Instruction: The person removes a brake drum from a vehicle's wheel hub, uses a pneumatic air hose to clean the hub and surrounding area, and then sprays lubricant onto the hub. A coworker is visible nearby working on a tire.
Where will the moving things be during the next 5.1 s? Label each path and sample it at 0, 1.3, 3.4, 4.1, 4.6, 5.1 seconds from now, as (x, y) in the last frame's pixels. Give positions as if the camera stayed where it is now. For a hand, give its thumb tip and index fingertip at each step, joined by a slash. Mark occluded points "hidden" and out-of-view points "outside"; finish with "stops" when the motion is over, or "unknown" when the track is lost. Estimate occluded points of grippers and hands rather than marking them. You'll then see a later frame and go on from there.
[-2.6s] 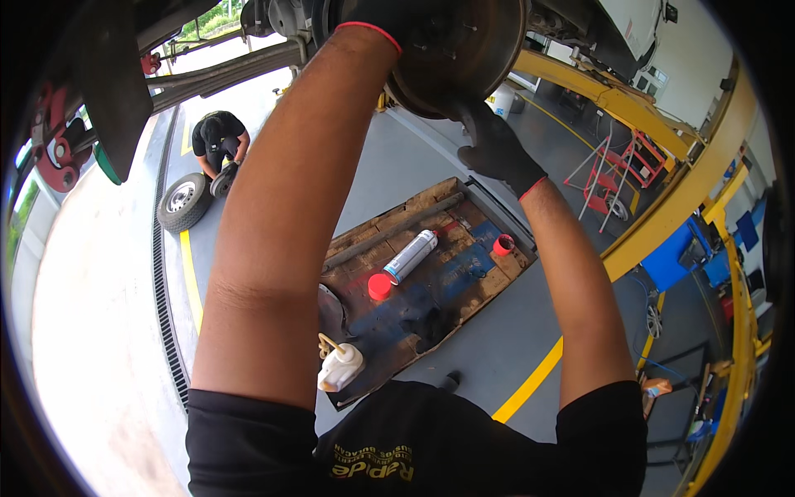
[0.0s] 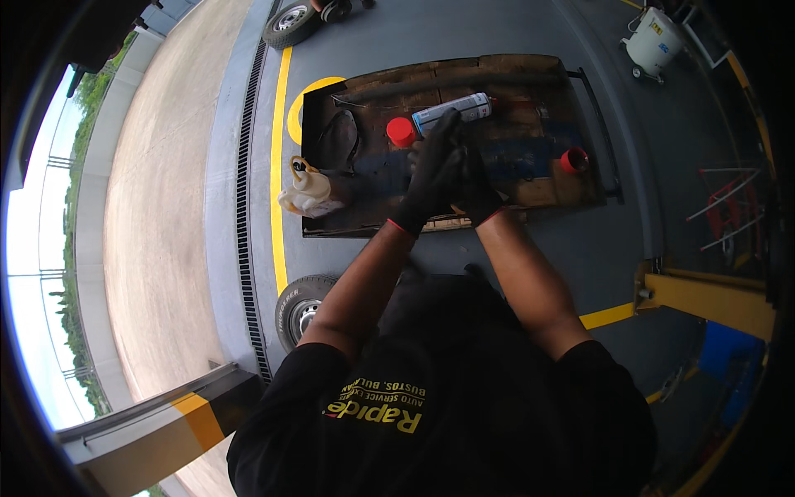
black rag: (452, 168) (412, 173) (379, 83) (397, 203) stops
left hand: (452, 168)/(438, 114) (400, 162)/(405, 164) (396, 83)/(410, 78) (416, 229)/(417, 196) unknown
right hand: (473, 119)/(451, 125) (578, 169)/(558, 159) (371, 117)/(375, 97) (463, 211)/(463, 190) (522, 44)/(513, 22) outside

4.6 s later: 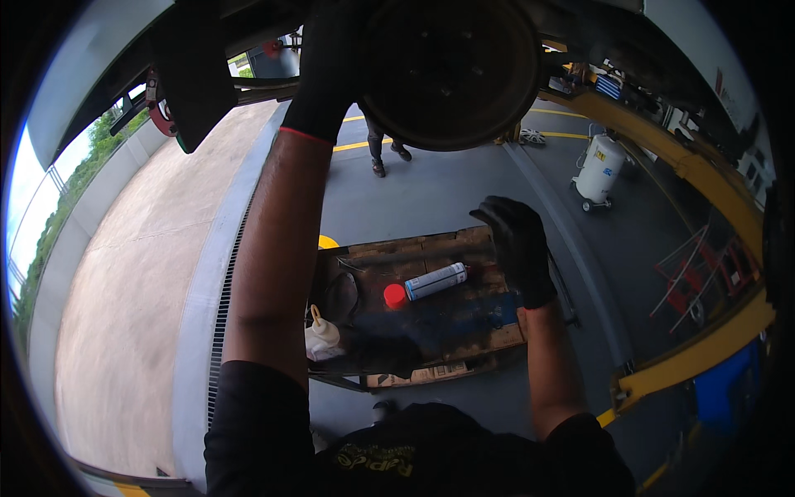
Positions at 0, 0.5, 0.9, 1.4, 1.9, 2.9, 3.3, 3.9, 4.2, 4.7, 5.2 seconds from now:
round metal brake drum: (450, 71) (463, 76) (478, 73) (467, 74) (469, 72) (467, 71) (468, 67) (453, 85) (445, 66) stops
left hand: (405, 28)/outside outside outside outside (420, 5)/outside (411, 7)/outside (413, 20)/outside (405, 47)/(387, 6) (365, 371)/(368, 355) outside (397, 490)/(394, 488)
right hand: (494, 231)/(489, 216) (472, 159)/(456, 122) (488, 158)/(467, 118) (478, 165)/(468, 126) (490, 169)/(474, 133) (491, 167)/(473, 128) (488, 162)/(472, 130) (479, 257)/(473, 237) (494, 328)/(499, 309) (485, 460)/(489, 448) outside

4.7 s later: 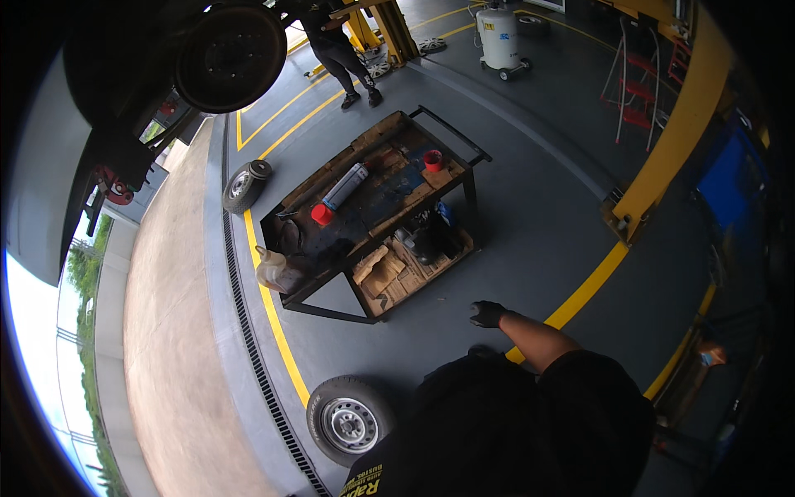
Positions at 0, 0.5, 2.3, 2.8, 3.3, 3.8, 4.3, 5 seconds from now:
left hand: (408, 410)/(404, 410) (408, 384)/(407, 385) (677, 280)/(668, 288) (681, 372)/(677, 379) (663, 340)/(657, 349) (613, 343)/(600, 351) (647, 363)/(640, 363) (593, 305)/(597, 308)
right hand: (474, 323)/(475, 311) (597, 413)/(600, 416) (717, 283)/(716, 287) (702, 236)/(699, 242) (694, 256)/(690, 256) (695, 162)/(689, 154) (704, 258)/(703, 259) (613, 192)/(611, 193)

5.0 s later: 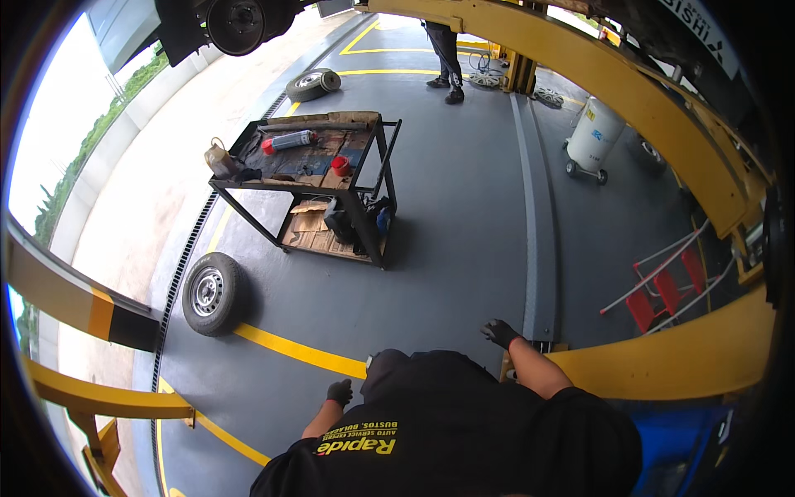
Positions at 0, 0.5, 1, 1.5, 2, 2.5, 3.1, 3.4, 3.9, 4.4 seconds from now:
left hand: (349, 377)/(352, 383) (363, 312)/(358, 324) (380, 238)/(380, 244) (387, 363)/(388, 374) (370, 324)/(371, 332) (371, 376)/(372, 380) (344, 402)/(342, 403) (308, 382)/(310, 384) (277, 386)/(284, 389) (179, 369)/(186, 371)
right hand: (481, 333)/(481, 332) (497, 292)/(497, 298) (503, 284)/(500, 290) (524, 315)/(523, 321) (491, 289)/(491, 294) (516, 331)/(517, 331) (389, 213)/(389, 211) (349, 234)/(352, 238) (292, 259)/(297, 261) (273, 291)/(281, 294)

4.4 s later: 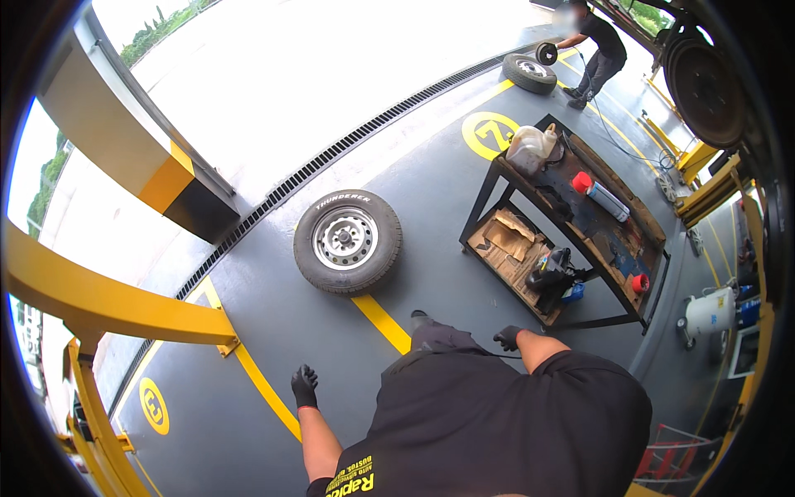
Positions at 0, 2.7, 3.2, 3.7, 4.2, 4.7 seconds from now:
left hand: (302, 366)/(309, 369) (385, 311)/(378, 315) (531, 268)/(522, 271) (428, 330)/(424, 338) (392, 290)/(392, 295) (347, 287)/(343, 285)
right hand: (493, 339)/(496, 343) (462, 424)/(462, 420) (507, 419)/(515, 416) (580, 368)/(575, 373) (526, 290)/(525, 297) (442, 149)/(441, 153)

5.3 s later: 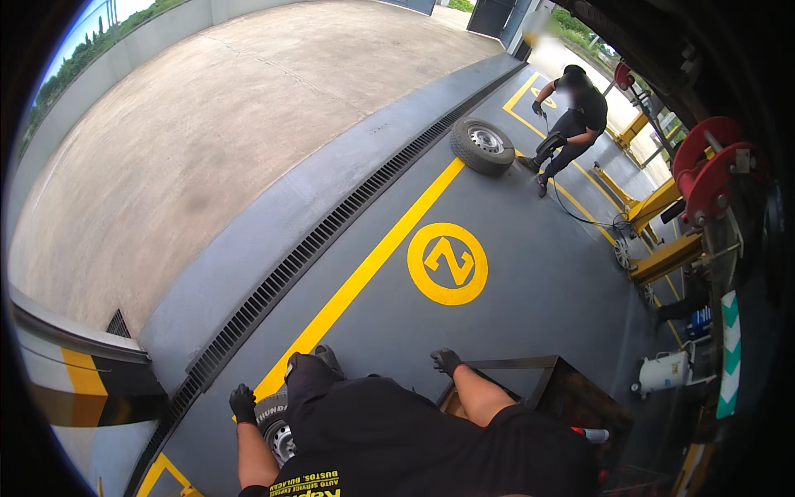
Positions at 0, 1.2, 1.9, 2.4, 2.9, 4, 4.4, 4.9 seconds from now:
orange air blow gun: hidden hidden (503, 63) (547, 80) (441, 189) outside hidden hidden
blue air hose: (574, 214) (574, 214) (574, 214) (493, 124) (477, 154) (488, 436) (591, 469) outside
left hand: (260, 393)/(258, 394) (240, 192)/(238, 200) (447, 88)/(454, 87) (543, 104)/(544, 107) (438, 190)/(441, 192) (471, 391)/(484, 393) (607, 371)/(613, 372) (614, 429)/(621, 426)
right hand: (431, 353)/(432, 361) (361, 175)/(364, 179) (332, 227)/(328, 233) (286, 188)/(282, 192) (359, 194)/(360, 205) outside unknown

